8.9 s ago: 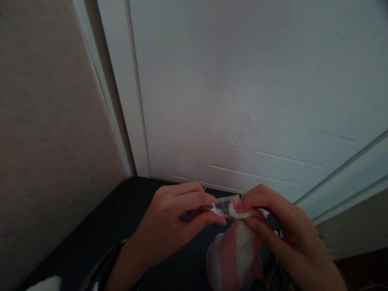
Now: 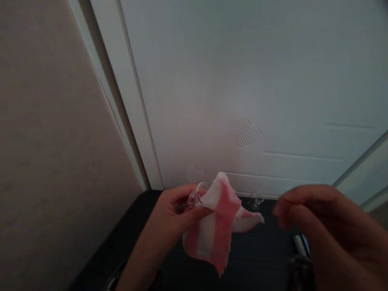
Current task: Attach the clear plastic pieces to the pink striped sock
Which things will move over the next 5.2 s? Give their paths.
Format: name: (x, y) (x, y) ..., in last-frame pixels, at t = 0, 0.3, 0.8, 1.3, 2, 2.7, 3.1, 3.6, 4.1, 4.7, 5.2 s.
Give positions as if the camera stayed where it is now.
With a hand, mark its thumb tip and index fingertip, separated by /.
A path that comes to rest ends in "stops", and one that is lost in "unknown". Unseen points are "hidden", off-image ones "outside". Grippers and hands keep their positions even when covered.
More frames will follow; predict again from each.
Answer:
small clear stemmed glass: (196, 198) (204, 208) (214, 210) (206, 199) (197, 194) (198, 191) (216, 184) (212, 190) (223, 201) (233, 214) (218, 212)
pink and white striped cloth: (215, 225) (211, 230) (236, 221) (226, 248) (201, 247) (201, 246) (213, 230) (217, 245) (231, 244) (243, 274) (228, 264)
left hand: (213, 208)/(212, 200) (219, 213)/(213, 216) (217, 213)/(214, 199) (213, 205)/(202, 200) (204, 191)/(199, 196) (206, 193)/(198, 188) (207, 204)/(202, 189) (198, 202)/(201, 202) (232, 209)/(218, 219) (240, 224)/(240, 201) (230, 221)/(224, 198)

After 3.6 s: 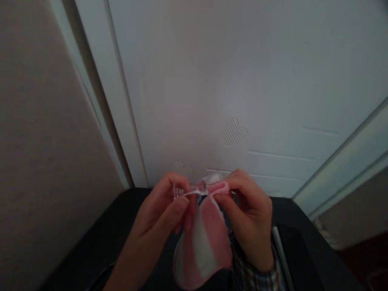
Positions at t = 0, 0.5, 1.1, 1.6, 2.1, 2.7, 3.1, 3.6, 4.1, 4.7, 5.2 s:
small clear stemmed glass: (201, 188) (211, 198) (220, 211) (206, 209) (192, 202) (181, 198) (189, 193) (206, 188) (214, 185) stops
pink and white striped cloth: (204, 241) (218, 240) (227, 267) (213, 259) (210, 248) (191, 236) (199, 229) (209, 224) stops
left hand: (186, 200)/(189, 199) (219, 206)/(205, 216) (226, 220)/(227, 198) (217, 217)/(212, 195) (208, 208)/(199, 188) (195, 205)/(191, 189) (204, 202)/(202, 187) (208, 202)/(202, 173) (191, 205)/(194, 190) (193, 195)/(193, 185) (197, 199)/(198, 180)
right hand: (212, 193)/(210, 196) (237, 216)/(231, 193) (241, 242)/(237, 214) (270, 235)/(276, 215) (236, 215)/(230, 201) (211, 196)/(211, 203) (215, 195)/(214, 196) (222, 191)/(217, 194) (232, 188)/(228, 191) stops

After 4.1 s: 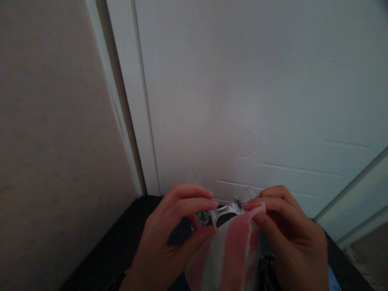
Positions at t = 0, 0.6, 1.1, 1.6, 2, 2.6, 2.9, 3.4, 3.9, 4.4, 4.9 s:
small clear stemmed glass: (234, 207) (232, 207) (233, 205) (232, 204) (233, 205) (234, 203) (232, 205) (230, 204) stops
pink and white striped cloth: (229, 252) (229, 254) (229, 253) (227, 256) (229, 249) (231, 250) (231, 249) (231, 254) (233, 244) (231, 247) (229, 258)
left hand: (209, 227)/(214, 212) (212, 217)/(211, 205) (215, 221)/(217, 201) (215, 219)/(216, 205) (215, 218)/(215, 198) (219, 219)/(215, 189) (214, 218)/(216, 200) (225, 225)/(221, 199) (218, 220)/(216, 202) (216, 216)/(213, 210) (218, 219)/(217, 207)
right hand: (253, 211)/(249, 215) (250, 212)/(248, 216) (251, 211)/(250, 216) (250, 212)/(247, 214) (252, 211)/(250, 216) (254, 209)/(251, 214) (254, 210)/(251, 215) (246, 204)/(240, 211) (245, 207)/(239, 211) (250, 211)/(242, 207) (251, 212)/(244, 210)

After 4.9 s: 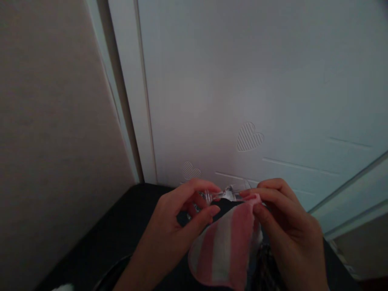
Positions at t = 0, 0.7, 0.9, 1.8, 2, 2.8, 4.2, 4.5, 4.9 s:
left hand: (217, 207)/(217, 195) (215, 209)/(218, 197) (214, 207)/(217, 197) (218, 207)/(218, 196) (218, 209)/(216, 194) (217, 210)/(218, 194) (215, 207)/(220, 198) (211, 206)/(218, 204) (212, 208)/(218, 206)
right hand: (252, 202)/(245, 199) (253, 201)/(251, 196) (258, 195)/(248, 194) (251, 198)/(249, 193) (251, 197)/(248, 191) (253, 198)/(247, 196) (251, 197)/(245, 194) (258, 195)/(245, 193) (252, 197)/(249, 192)

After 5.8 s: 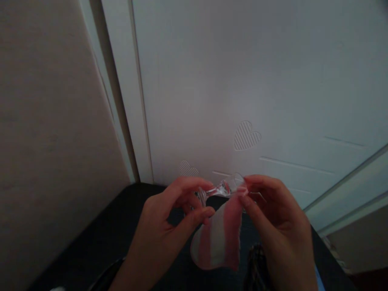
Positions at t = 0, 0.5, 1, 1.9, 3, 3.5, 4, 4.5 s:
small clear stemmed glass: (224, 188) (222, 190) (221, 191) (222, 190) (224, 191) (222, 191) (221, 191) (217, 194)
pink and white striped cloth: (220, 234) (220, 242) (216, 250) (216, 241) (221, 237) (218, 244) (223, 245) (225, 239)
left hand: (210, 207)/(209, 191) (210, 205)/(209, 190) (205, 196)/(208, 188) (209, 202)/(209, 191) (211, 209)/(218, 196) (209, 205)/(218, 195) (210, 200)/(215, 189) (222, 208)/(212, 203)
right hand: (244, 195)/(247, 183) (245, 196)/(255, 179) (243, 198)/(257, 179) (246, 198)/(256, 180) (246, 198)/(256, 178) (246, 197)/(256, 177) (246, 197)/(261, 175) (242, 198)/(256, 175)

